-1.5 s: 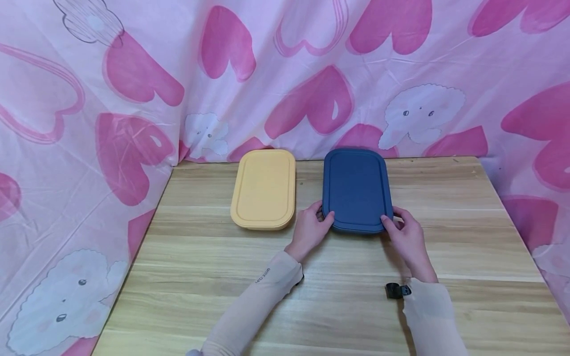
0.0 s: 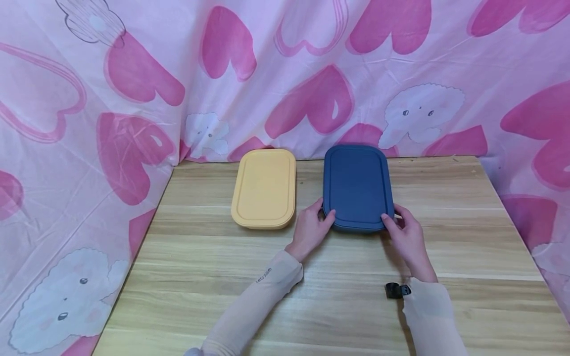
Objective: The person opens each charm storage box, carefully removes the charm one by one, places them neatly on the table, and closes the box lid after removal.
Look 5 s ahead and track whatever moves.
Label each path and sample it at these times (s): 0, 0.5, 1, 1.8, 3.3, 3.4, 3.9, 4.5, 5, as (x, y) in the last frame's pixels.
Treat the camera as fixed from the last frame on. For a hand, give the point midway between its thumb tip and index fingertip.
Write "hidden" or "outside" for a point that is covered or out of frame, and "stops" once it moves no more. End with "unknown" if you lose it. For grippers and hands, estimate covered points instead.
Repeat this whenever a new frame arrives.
dark blue box lid: (358, 187) (358, 187) (359, 187) (364, 186) (378, 182) (380, 181) (395, 179) (409, 180) (439, 182)
right hand: (390, 209) (392, 210) (393, 210) (398, 212) (411, 213) (413, 212) (429, 213) (449, 213) (472, 218)

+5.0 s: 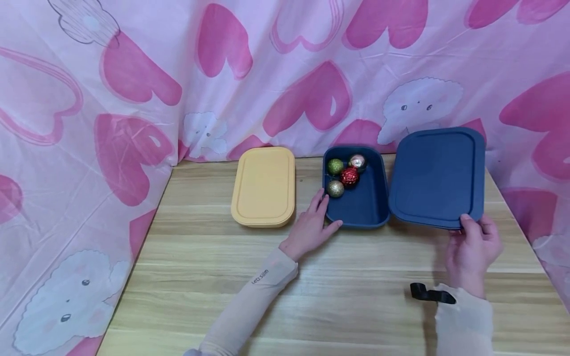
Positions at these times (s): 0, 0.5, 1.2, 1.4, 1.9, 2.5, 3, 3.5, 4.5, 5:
dark blue box lid: (438, 177) (444, 184) (453, 191) (455, 191) (451, 191) (437, 183) (429, 186) (424, 190) (425, 197) (425, 197)
right hand: (472, 212) (483, 216) (498, 220) (495, 222) (485, 218) (463, 212) (448, 219) (432, 226) (418, 235) (415, 237)

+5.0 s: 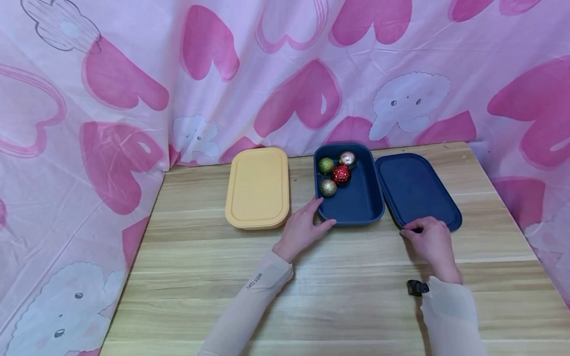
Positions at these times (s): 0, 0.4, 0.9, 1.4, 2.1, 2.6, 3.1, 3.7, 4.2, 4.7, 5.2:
left hand: (330, 209) (330, 210) (330, 209) (330, 209) (330, 210) (330, 210) (330, 209) (330, 209) (328, 212) (320, 220) (268, 221)
right hand: (409, 232) (408, 233) (406, 235) (404, 234) (405, 235) (404, 225) (396, 209) (386, 208) stops

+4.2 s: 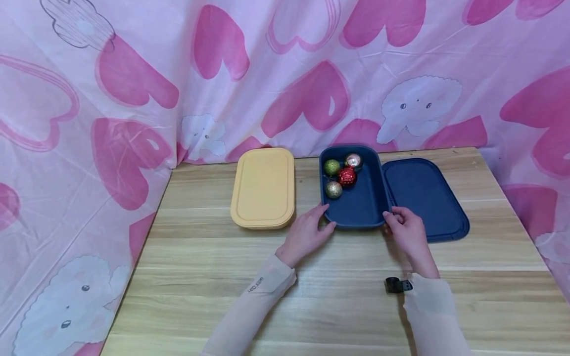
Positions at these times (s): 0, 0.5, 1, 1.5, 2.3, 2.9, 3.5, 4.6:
left hand: (333, 214) (325, 221) (273, 221) (230, 211) (231, 213) (235, 213) stops

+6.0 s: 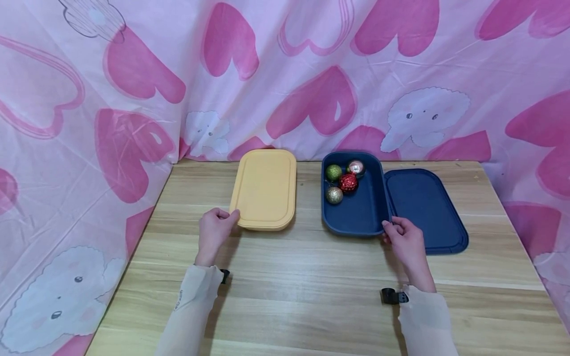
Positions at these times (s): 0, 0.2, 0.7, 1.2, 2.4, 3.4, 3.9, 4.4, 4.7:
yellow box lid: (264, 188) (264, 187) (264, 186) (263, 185) (263, 184) (263, 183) (256, 183) (248, 186) (239, 188)
left hand: (234, 216) (233, 215) (234, 213) (236, 210) (237, 208) (235, 209) (227, 210) (217, 214) (210, 215)

